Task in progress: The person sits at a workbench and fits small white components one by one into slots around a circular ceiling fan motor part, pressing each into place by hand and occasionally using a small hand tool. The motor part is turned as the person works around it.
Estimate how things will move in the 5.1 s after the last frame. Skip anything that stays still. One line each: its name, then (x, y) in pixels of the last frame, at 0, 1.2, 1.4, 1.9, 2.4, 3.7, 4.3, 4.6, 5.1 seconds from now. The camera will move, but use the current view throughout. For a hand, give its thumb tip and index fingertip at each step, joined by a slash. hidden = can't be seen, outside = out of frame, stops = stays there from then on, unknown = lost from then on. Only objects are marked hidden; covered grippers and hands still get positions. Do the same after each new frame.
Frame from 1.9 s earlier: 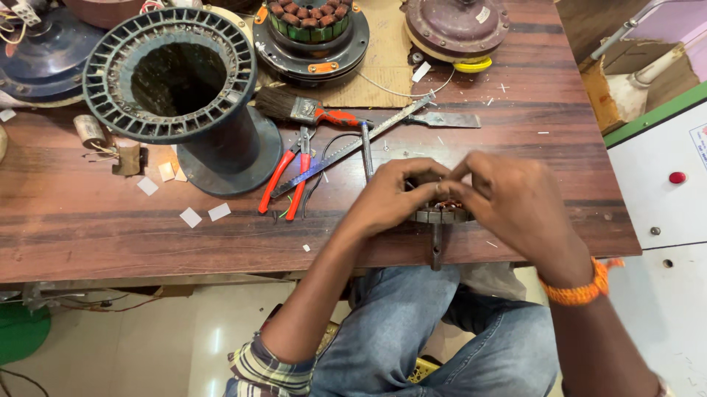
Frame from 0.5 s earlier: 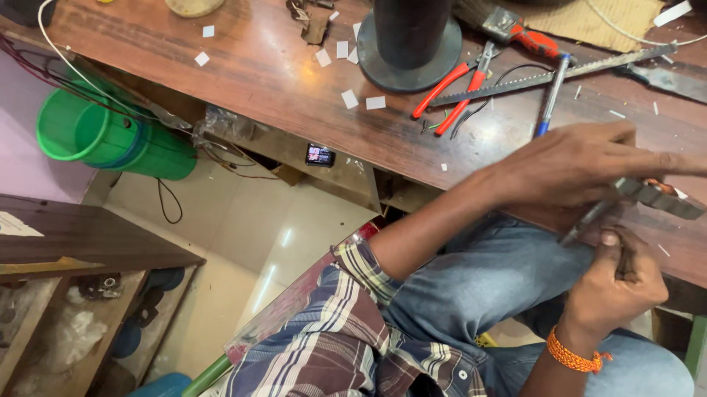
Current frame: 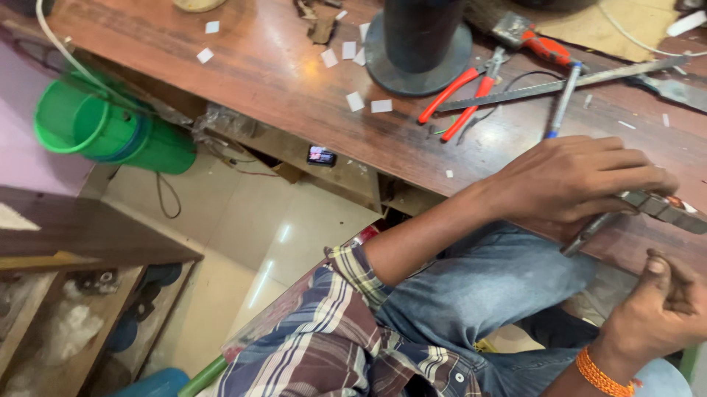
round slotted fan stator with shaft: (656, 207) (652, 180) (647, 182) (659, 182) (627, 181) (659, 182) (662, 179) (632, 180) (644, 181)
left hand: (617, 217)/(669, 183) (609, 185)/(659, 155) (606, 187)/(653, 158) (659, 182)/(664, 149) (633, 168)/(648, 161) (622, 194)/(675, 169) (682, 164)/(680, 127) (648, 160)/(665, 157) (634, 164)/(647, 164)
right hand: (650, 267)/(652, 261) (688, 268)/(684, 250) outside/(692, 208) outside/(691, 147) (669, 205)/(667, 199) outside (690, 132)/outside (674, 166)/(694, 165) (626, 207)/(639, 210)

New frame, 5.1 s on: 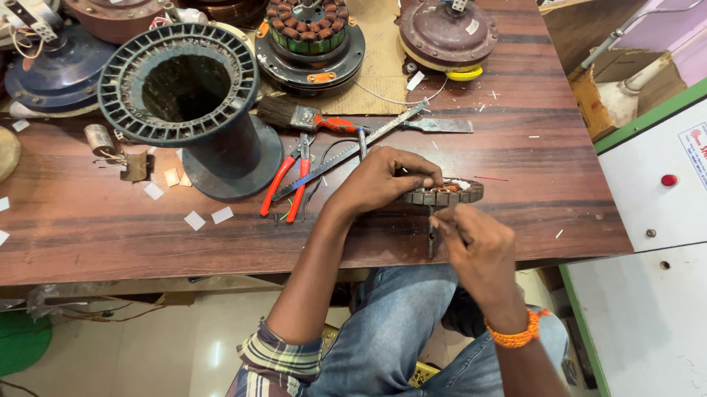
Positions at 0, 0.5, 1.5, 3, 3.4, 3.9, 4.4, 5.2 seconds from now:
left hand: (428, 185)/(436, 181) (442, 211)/(446, 181) (435, 211)/(445, 183) (405, 343)/(411, 338) (409, 336)/(419, 328) (436, 209)/(447, 182) stops
right hand: (435, 220)/(443, 219) (475, 229)/(478, 223) (473, 173)/(480, 172) (442, 232)/(450, 239) (436, 233)/(441, 233) (487, 233)/(492, 230) (470, 196)/(478, 192) (476, 162)/(487, 162)

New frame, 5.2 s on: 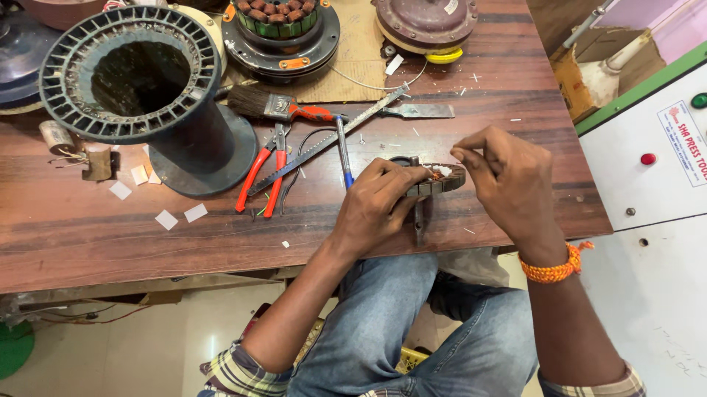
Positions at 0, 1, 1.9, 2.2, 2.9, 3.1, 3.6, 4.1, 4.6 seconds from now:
round slotted fan stator with shaft: (430, 181) (420, 185) (430, 181) (430, 182) (416, 187) (419, 186) (424, 182) (429, 182) (430, 183)
left hand: (416, 201)/(426, 171) (412, 176)/(423, 167) (420, 201)/(426, 170) (421, 202)/(427, 171) (419, 171)/(427, 164) (412, 175)/(423, 165) (413, 175)/(424, 165) (427, 213)/(439, 171) (417, 200)/(428, 173)
right hand: (456, 148)/(467, 148) (420, 196)/(434, 188) (483, 204)/(494, 204) (462, 166)/(471, 168) (426, 167)/(437, 158) (427, 191)/(441, 184) (429, 201)/(438, 197) (438, 222)/(438, 215) (472, 202)/(478, 197)

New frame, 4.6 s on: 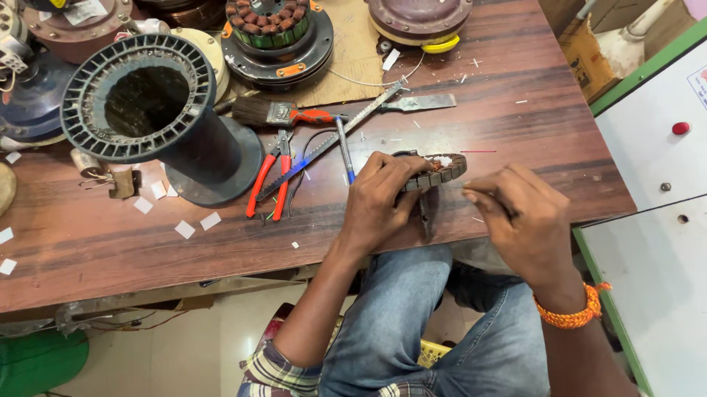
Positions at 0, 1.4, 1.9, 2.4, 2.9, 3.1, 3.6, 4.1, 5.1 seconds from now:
left hand: (419, 192)/(427, 165) (431, 177)/(415, 150) (418, 169)/(424, 158) (418, 168)/(426, 158) (429, 196)/(429, 160) (424, 191)/(425, 160) (419, 196)/(425, 162) (419, 195)/(424, 162) (418, 170)/(427, 156)
right hand: (473, 189)/(478, 184) (424, 133)/(433, 126) (425, 176)/(435, 165) (434, 204)/(438, 203) (471, 211)/(478, 208) (479, 196)/(485, 192) (439, 159)/(447, 155) (458, 167)/(468, 165) (429, 185)/(437, 172)

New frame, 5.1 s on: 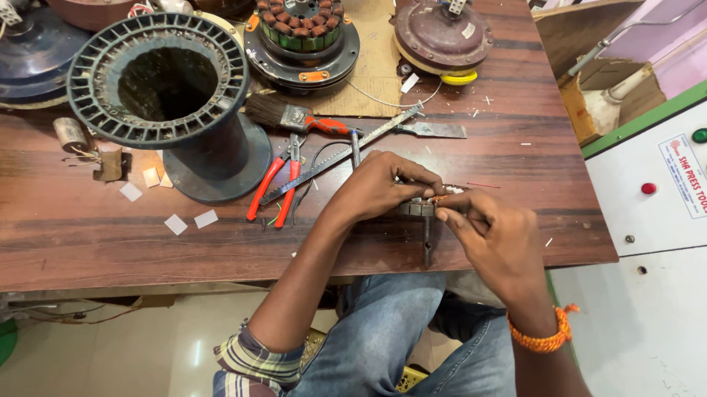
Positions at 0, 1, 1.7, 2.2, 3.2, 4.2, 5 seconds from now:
round slotted fan stator with shaft: (428, 205) (436, 202) (440, 202) (444, 203) (441, 205) stops
left hand: (428, 196)/(438, 183) (428, 195)/(439, 184) (431, 203)/(435, 182) (432, 222)/(441, 192) (444, 228)/(437, 192) (430, 197)/(439, 184) (423, 195)/(432, 188)
right hand: (441, 213)/(449, 202) (443, 232)/(443, 231) (434, 246)/(436, 244) (482, 235)/(484, 228) (448, 162)/(461, 157) (442, 218)/(450, 211) (432, 236)/(435, 230)

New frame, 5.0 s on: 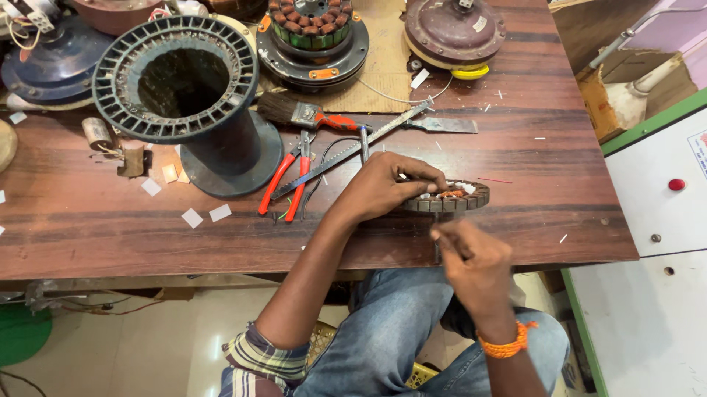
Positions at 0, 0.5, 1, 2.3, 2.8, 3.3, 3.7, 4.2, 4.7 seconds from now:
left hand: (432, 189)/(441, 182) (441, 217)/(471, 188) (416, 210)/(433, 181) unknown
right hand: (441, 230)/(444, 225) (436, 234)/(438, 226) (432, 238)/(434, 228) (421, 240)/(423, 234) (423, 247)/(425, 238) (424, 253)/(426, 245) (438, 247)/(441, 241) (461, 210)/(467, 204) (451, 178)/(453, 173)

